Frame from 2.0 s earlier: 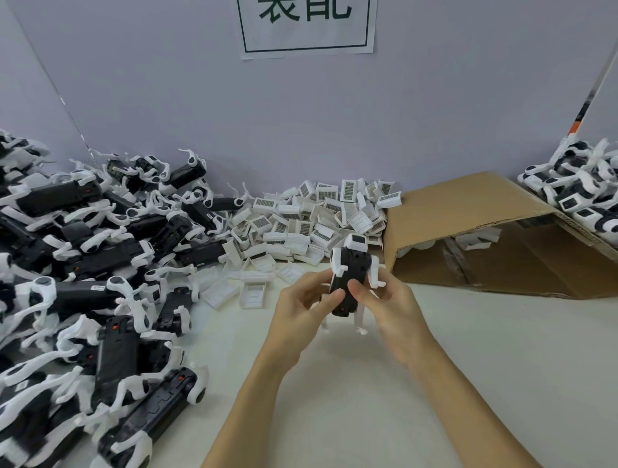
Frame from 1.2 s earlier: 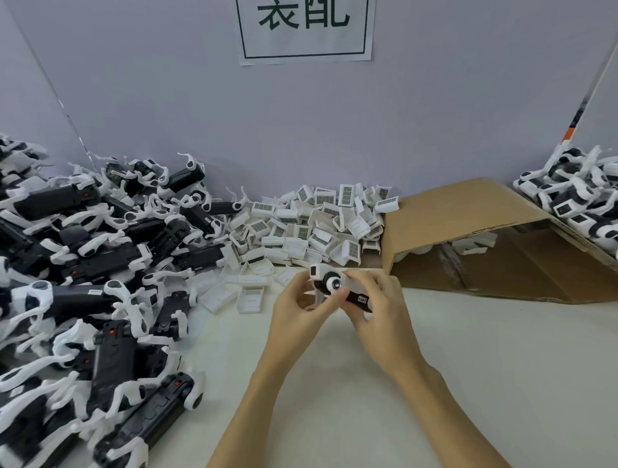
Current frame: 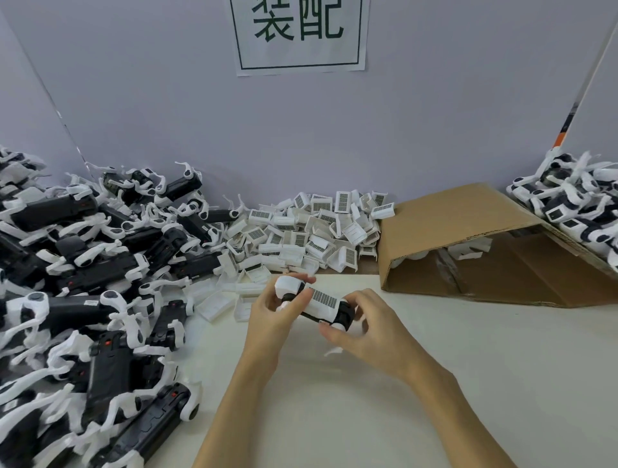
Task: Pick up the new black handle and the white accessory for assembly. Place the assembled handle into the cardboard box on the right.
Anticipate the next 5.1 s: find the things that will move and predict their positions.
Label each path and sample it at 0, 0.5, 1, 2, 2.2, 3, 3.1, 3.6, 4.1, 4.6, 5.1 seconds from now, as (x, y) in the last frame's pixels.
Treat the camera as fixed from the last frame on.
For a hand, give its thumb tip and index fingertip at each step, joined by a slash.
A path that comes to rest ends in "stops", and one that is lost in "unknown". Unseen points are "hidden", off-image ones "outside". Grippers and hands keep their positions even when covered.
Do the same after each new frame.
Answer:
black handle with white legs and cover: (316, 303) outside hidden hidden hidden hidden hidden hidden hidden hidden hidden
black handle with white legs: hidden hidden hidden (329, 272) (333, 292) (332, 290) (330, 291) (338, 291) (340, 286) (362, 300) (349, 294)
left hand: (307, 289)/(307, 280) (238, 274)/(278, 279) (236, 267)/(227, 230) (326, 263)/(335, 259) (327, 290)/(313, 274) (325, 286)/(323, 284) (318, 278)/(320, 279) (311, 279)/(321, 280) (324, 284)/(323, 277) (362, 322)/(350, 277) (324, 280)/(326, 285)
right hand: (320, 326)/(336, 311) (460, 218)/(413, 224) (344, 280)/(319, 294) (383, 261)/(347, 282) (368, 269)/(356, 282) (361, 272)/(363, 275) (356, 278)/(360, 280) (362, 282)/(361, 269) (366, 282)/(365, 263) (389, 262)/(359, 289) (373, 275)/(364, 275)

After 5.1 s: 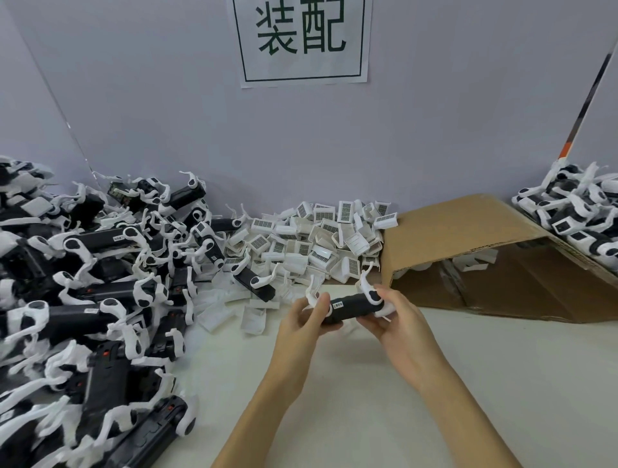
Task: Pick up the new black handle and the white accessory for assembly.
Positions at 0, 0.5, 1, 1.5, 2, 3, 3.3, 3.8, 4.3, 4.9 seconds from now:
black handle with white legs: (350, 307) (353, 299) (347, 305) (348, 298) (328, 292) (327, 301) (331, 305) (345, 307) (303, 329) (303, 329)
left hand: (324, 292)/(327, 297) (329, 294)/(324, 288) (349, 311)/(336, 271) (334, 293)/(329, 269) (321, 296)/(312, 276) (324, 298)/(308, 294) (316, 292)/(315, 297) (310, 295)/(322, 298) (254, 283)/(290, 310) (252, 285)/(290, 309)
right hand: (375, 287)/(365, 287) (382, 280)/(364, 278) (342, 320)/(340, 283) (344, 316)/(343, 280) (346, 296)/(348, 282) (363, 291)/(349, 287) (353, 293)/(341, 302) (365, 291)/(343, 316) (316, 358)/(320, 315) (331, 340)/(347, 299)

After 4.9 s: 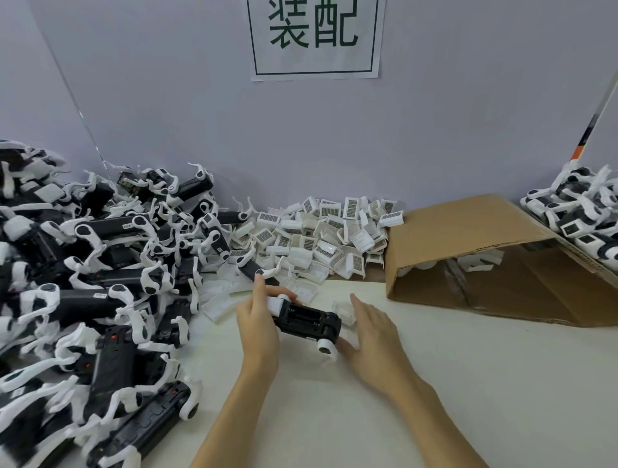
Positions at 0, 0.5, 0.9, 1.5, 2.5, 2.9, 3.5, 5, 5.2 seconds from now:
black handle with white legs: (306, 321) (312, 323) (312, 326) (320, 317) (351, 308) (340, 311) (336, 300) (342, 305) (345, 324)
white plastic cover with grille: (344, 313) (359, 300) (324, 309) (324, 310) (358, 308) (346, 314) (343, 299) (353, 297) hidden
left hand: (257, 276)/(294, 301) (260, 277)/(299, 303) (253, 280)/(301, 302) (298, 270)/(315, 291) (351, 322)/(333, 276) (339, 313)/(332, 293) (321, 288)/(316, 288) (313, 282)/(336, 282) (286, 275)/(323, 276)
right hand: (333, 334)/(350, 294) (345, 320)/(363, 297) (323, 319)/(325, 285) (323, 332)/(318, 294) (348, 317)/(349, 289) (351, 315)/(350, 300) (345, 314)/(340, 282) (340, 318)/(340, 284) (343, 318)/(345, 306)

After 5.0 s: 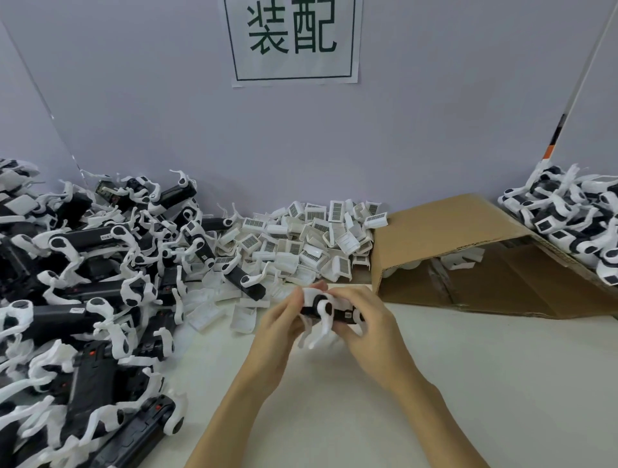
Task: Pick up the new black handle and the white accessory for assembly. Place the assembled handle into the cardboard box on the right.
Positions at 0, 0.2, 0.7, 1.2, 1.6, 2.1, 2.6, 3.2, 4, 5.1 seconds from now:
black handle with white legs: (328, 309) (332, 327) hidden hidden hidden hidden hidden hidden hidden hidden
black handle with white legs: (244, 282) (244, 282) (244, 282) (248, 280) (328, 296) (328, 304) (330, 307) (334, 305) (325, 292) (342, 304)
left hand: (299, 287)/(321, 286) (271, 281)/(308, 280) (261, 287)/(279, 291) (263, 285)/(253, 281) (317, 312)/(318, 291) (317, 298)/(314, 292) (314, 292)/(324, 308) (323, 309)/(311, 274) (308, 296)/(303, 275) (320, 306)/(303, 288)
right hand: (327, 321)/(326, 287) (329, 322)/(331, 310) (382, 264)/(351, 268) (343, 298)/(323, 309) (368, 284)/(345, 290) (356, 284)/(338, 287) (353, 285)/(355, 279) (360, 283)/(343, 299) (346, 295)/(345, 283) (325, 322)/(334, 294)

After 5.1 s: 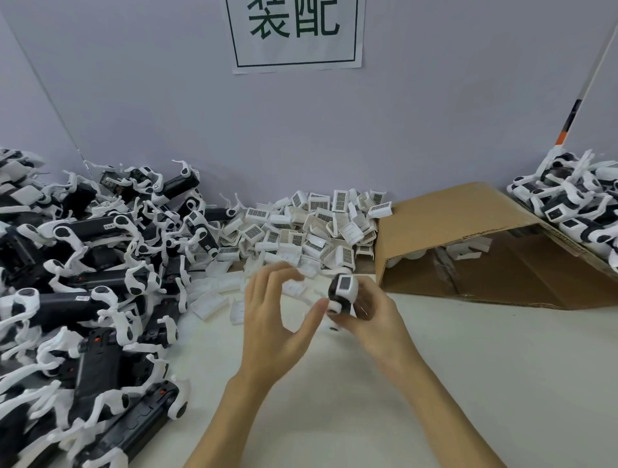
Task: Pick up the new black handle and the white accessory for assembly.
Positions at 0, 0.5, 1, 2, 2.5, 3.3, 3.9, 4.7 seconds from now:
black handle with white legs: (343, 293) (324, 308) (316, 297) (245, 305) (223, 294) (289, 309) (303, 319) (305, 323)
white plastic cover with grille: (238, 311) (238, 311) (238, 311) hidden hidden (354, 300) (340, 287) (312, 297)
left hand: (321, 295)/(304, 277) (324, 293)/(318, 286) (295, 267)/(307, 287) (191, 277)/(232, 282) (166, 293)/(208, 281) (242, 277)/(276, 286) (260, 277)/(292, 292) (268, 277)/(298, 295)
right hand: (326, 311)/(336, 284) (320, 323)/(311, 286) (324, 298)/(330, 277) (300, 307)/(290, 294) (238, 324)/(237, 301) (358, 279)/(349, 281) (341, 285)/(340, 273) (311, 312)/(313, 281)

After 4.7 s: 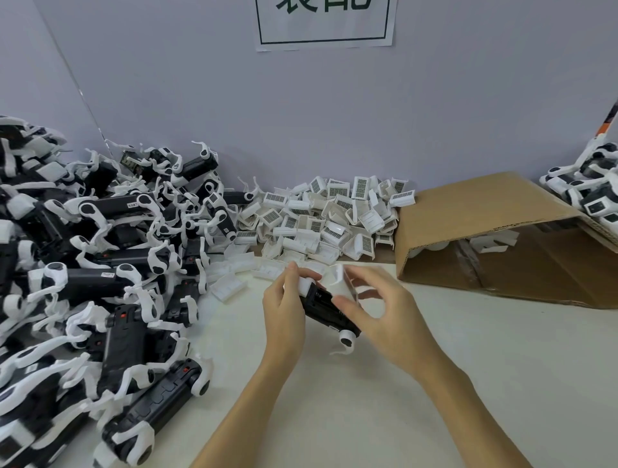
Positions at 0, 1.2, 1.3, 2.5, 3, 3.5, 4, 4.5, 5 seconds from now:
black handle with white legs: (327, 310) (342, 295) (342, 294) (341, 294) (350, 293) (342, 290) (338, 288) (341, 291) (343, 298)
white plastic cover with grille: (339, 284) (348, 286) (348, 286) (352, 290) (357, 294) (350, 290) (345, 282) (351, 291) (349, 299)
left hand: (291, 262)/(320, 282) (333, 269)/(336, 277) (335, 270)/(337, 279) (332, 277)/(316, 292) (343, 296)/(338, 273) (338, 281)/(332, 277) (330, 277)/(323, 265) (349, 297)/(333, 267) (343, 293)/(327, 254)
right hand: (335, 299)/(337, 267) (334, 307)/(343, 277) (335, 308)/(342, 274) (343, 295)/(339, 266) (346, 310)/(359, 289) (339, 303)/(345, 274) (345, 302)/(349, 276) (339, 305)/(352, 282) (343, 310)/(347, 282)

